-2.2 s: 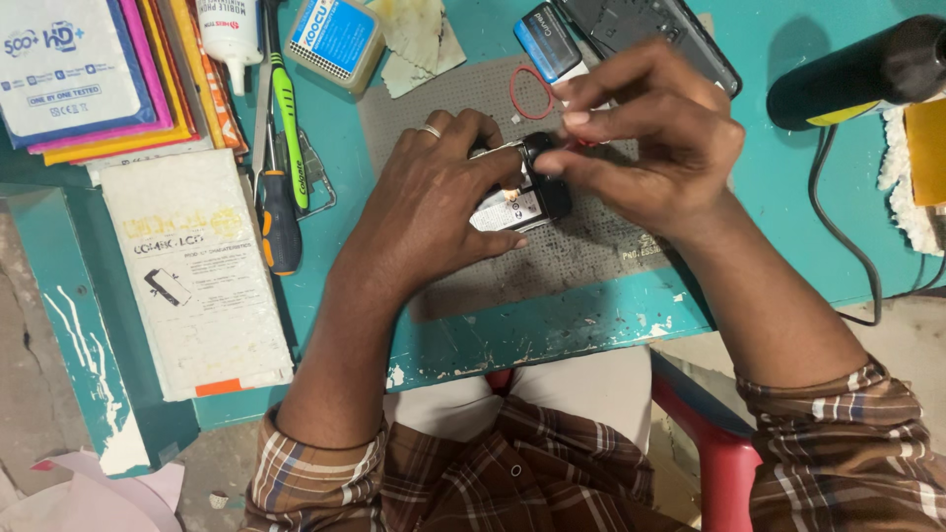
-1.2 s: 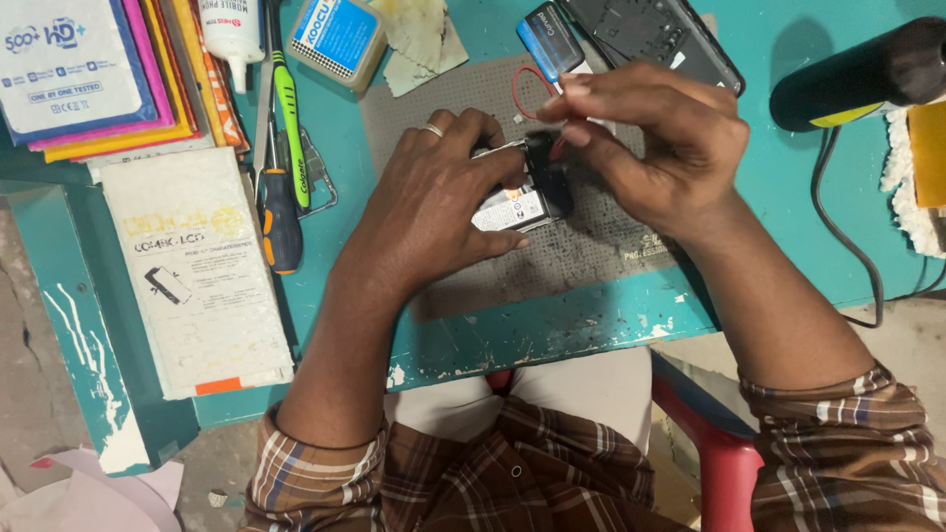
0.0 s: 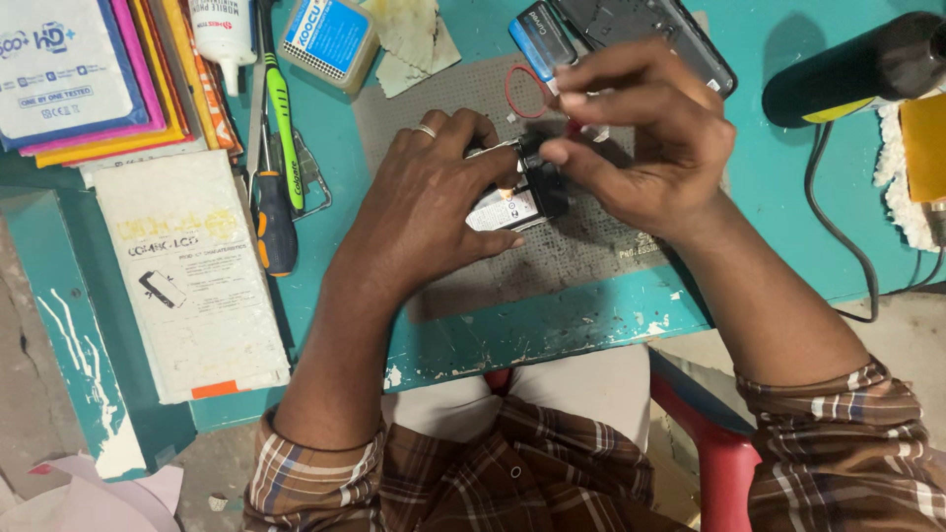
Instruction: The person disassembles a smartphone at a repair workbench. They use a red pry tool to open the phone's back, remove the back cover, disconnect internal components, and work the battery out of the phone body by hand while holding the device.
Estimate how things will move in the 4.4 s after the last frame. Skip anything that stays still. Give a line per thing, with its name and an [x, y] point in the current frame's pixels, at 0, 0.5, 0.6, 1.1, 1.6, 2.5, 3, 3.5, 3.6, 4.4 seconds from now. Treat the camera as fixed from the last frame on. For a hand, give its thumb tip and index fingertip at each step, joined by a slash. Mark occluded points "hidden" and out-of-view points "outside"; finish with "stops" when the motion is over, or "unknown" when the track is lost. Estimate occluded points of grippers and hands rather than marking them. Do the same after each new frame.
red precision screwdriver: [573, 129] [566, 121] [571, 121] [567, 129] [573, 120] [571, 123] [585, 93] hidden hidden hidden
right hand: [552, 154]/[578, 109] [565, 116]/[572, 76] [566, 126]/[577, 88] [568, 113]/[577, 73] [569, 124]/[579, 76] [570, 114]/[576, 73] [592, 100]/[611, 45] [547, 187]/[519, 120] [546, 178]/[519, 122] [559, 193]/[503, 110]

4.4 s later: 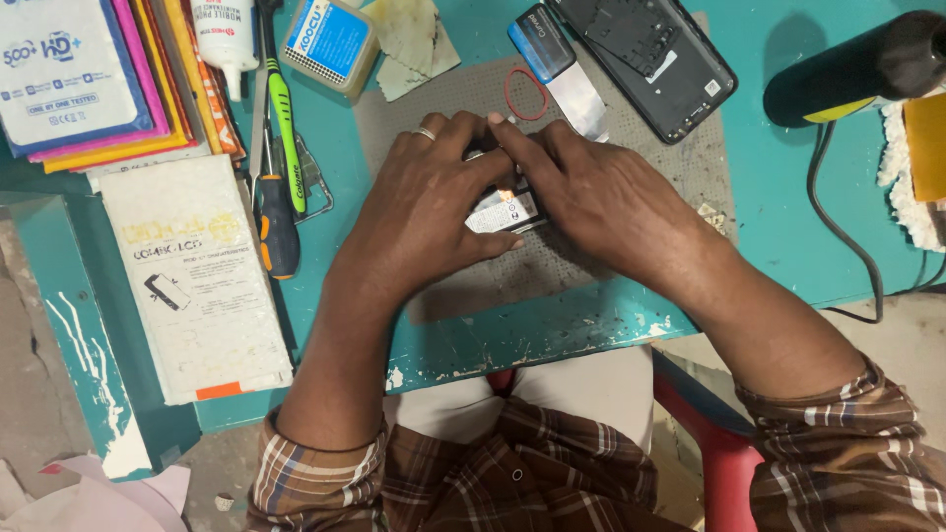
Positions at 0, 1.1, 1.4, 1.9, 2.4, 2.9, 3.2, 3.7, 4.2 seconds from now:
red precision screwdriver: hidden [699, 29] [614, 109] [592, 162] [590, 170] [587, 177] stops
left hand: [510, 246]/[507, 175] [419, 110]/[415, 52] [394, 96]/[408, 68] [514, 223]/[490, 174] [517, 227]/[490, 184] [521, 224]/[493, 182] [522, 235]/[497, 171] [517, 249]/[497, 159] [518, 247]/[504, 150]
right hand: [560, 195]/[504, 113] [705, 53]/[709, 15] [609, 121]/[607, 74] [563, 177]/[565, 131] [545, 177]/[546, 121] [540, 152]/[545, 126] [587, 139]/[579, 117] [562, 151]/[551, 120] [564, 149]/[561, 132]

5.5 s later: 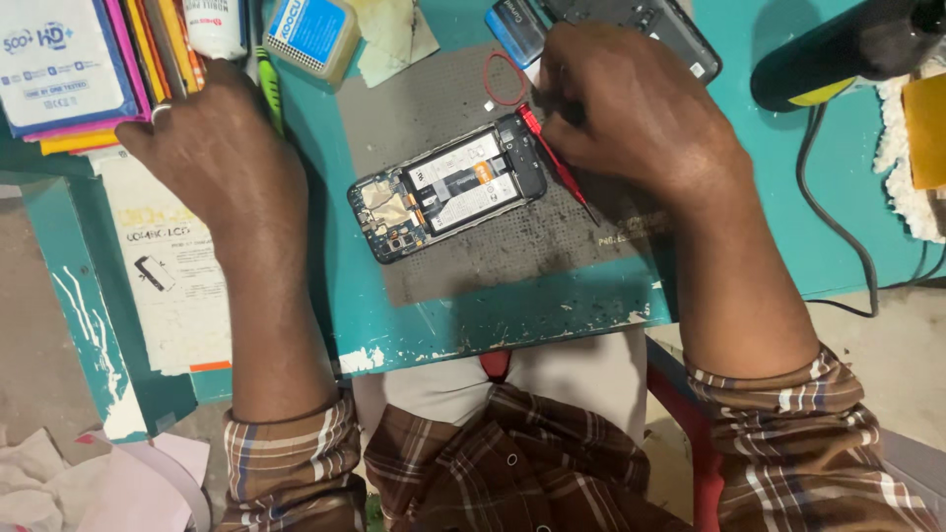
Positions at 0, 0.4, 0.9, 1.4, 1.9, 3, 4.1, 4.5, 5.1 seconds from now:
opened smartphone body: [448, 188] [448, 188] [448, 188] [462, 185] [476, 182] [455, 134] [452, 135] [449, 135] [450, 126]
long metal tweezers: hidden [242, 61] [173, 69] [517, 35] outside outside outside [565, 21] outside
small black speaker cover: [523, 155] [523, 155] [523, 155] [523, 155] [533, 159] [488, 66] [477, 67] stops
left hand: [214, 118]/[236, 100] [217, 94]/[195, 56] [182, 107]/[172, 62] [516, 151]/[419, 52] [509, 220]/[462, 145] [505, 147]/[435, 77] [500, 142]/[430, 72] [497, 146]/[430, 75] [507, 131]/[440, 62]
right hand: [549, 115]/[563, 81] [545, 111]/[558, 81] [523, 74]/[534, 42] [521, 26]/[499, 40] outside outside [559, 45]/outside [536, 67]/[540, 27] [532, 6]/outside

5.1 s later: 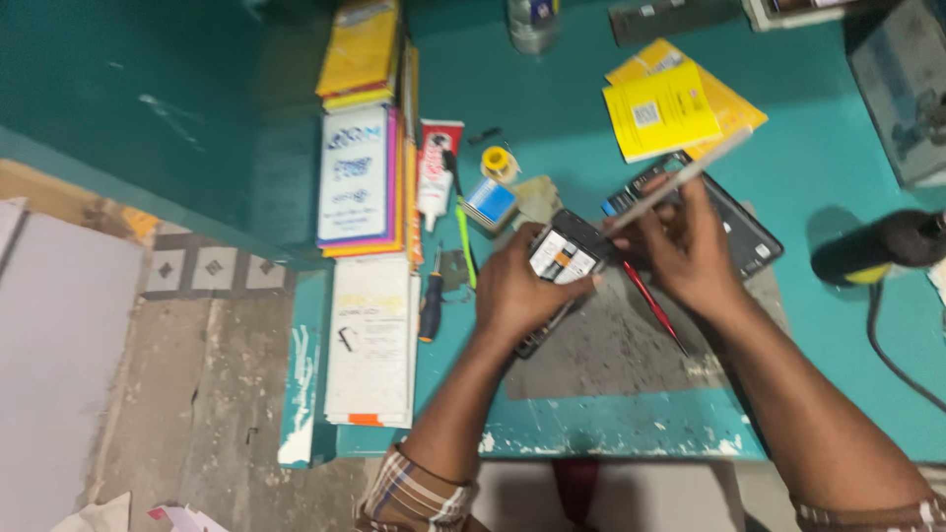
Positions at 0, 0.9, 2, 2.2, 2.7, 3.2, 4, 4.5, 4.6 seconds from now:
opened smartphone body: [554, 273] [551, 278] [555, 285] [555, 283] [562, 297] [564, 301] [563, 300] stops
long metal tweezers: [678, 180] [667, 182] [676, 181] [683, 178] [699, 172] [795, 138] [739, 148] [735, 143] [671, 176]
small black speaker cover: [584, 232] [582, 236] [591, 236] [597, 227] [606, 206] [684, 170] [688, 201] stops
left hand: [606, 279]/[557, 228] [600, 287]/[549, 228] [605, 292]/[553, 230] [607, 295]/[557, 230] [614, 324]/[575, 250] [608, 325]/[572, 258] [606, 330]/[569, 262] [607, 323]/[567, 257] [604, 318]/[564, 253]
right hand: [632, 199]/[639, 168] [623, 206]/[630, 174] [625, 197]/[636, 172] [630, 186]/[641, 163] [638, 166]/[663, 144] [725, 131]/[771, 101] [704, 168]/[734, 134] [692, 150]/[711, 138] [651, 198]/[658, 181]

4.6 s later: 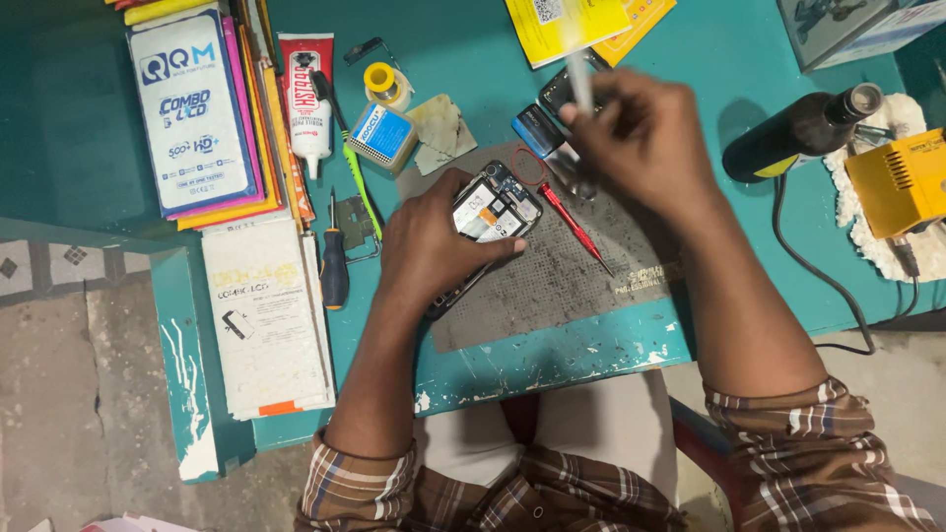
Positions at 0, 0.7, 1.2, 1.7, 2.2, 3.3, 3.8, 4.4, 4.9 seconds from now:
opened smartphone body: [480, 229] [483, 229] [502, 223] [480, 153] [446, 176] [450, 164] [440, 164] stops
long metal tweezers: [581, 81] [518, 117] [512, 112] stops
left hand: [529, 248]/[480, 184] [535, 250]/[484, 184] [513, 187]/[452, 129] [398, 117]/[440, 90] [339, 125]/[426, 82] [355, 127]/[443, 82] [324, 125]/[432, 75] [334, 127]/[434, 75] [333, 125]/[435, 73]
right hand: [562, 111]/[568, 90] [529, 138]/[536, 131] [517, 157]/[499, 140] [540, 125]/[521, 94] [516, 201]/[490, 153] [522, 201]/[507, 157] [531, 189]/[525, 175] [516, 194]/[519, 188] [511, 193]/[512, 189]

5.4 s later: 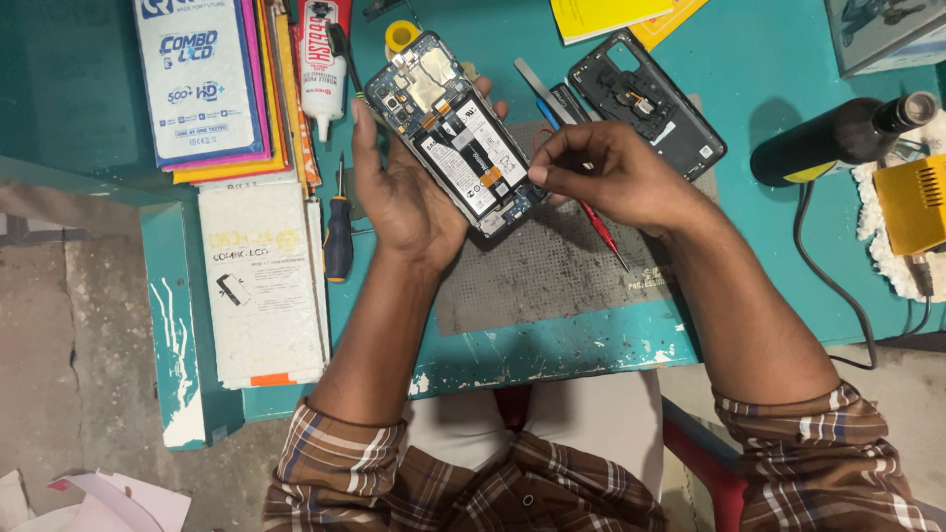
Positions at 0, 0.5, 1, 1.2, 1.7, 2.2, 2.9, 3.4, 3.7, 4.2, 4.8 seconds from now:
opened smartphone body: [454, 136] [453, 134] [452, 135] [451, 135] [449, 132] [449, 132] [459, 134] [469, 136] [484, 143] [500, 156] [513, 163]
left hand: [339, 91]/[457, 45] [339, 98]/[454, 50] [339, 96]/[453, 51] [341, 95]/[454, 48] [337, 99]/[449, 50] [338, 99]/[450, 47] [345, 104]/[460, 54] [367, 110]/[475, 67] [389, 110]/[500, 88] [402, 115]/[508, 96] [435, 124]/[519, 109]
right hand: [528, 177]/[521, 167] [531, 180]/[529, 175] [532, 179]/[532, 175] [527, 183]/[528, 182] [523, 177]/[526, 174] [533, 177]/[538, 171] [540, 172]/[547, 163] [541, 164]/[550, 160] [541, 158]/[553, 161] [556, 126]/[563, 120] [552, 134]/[556, 125]

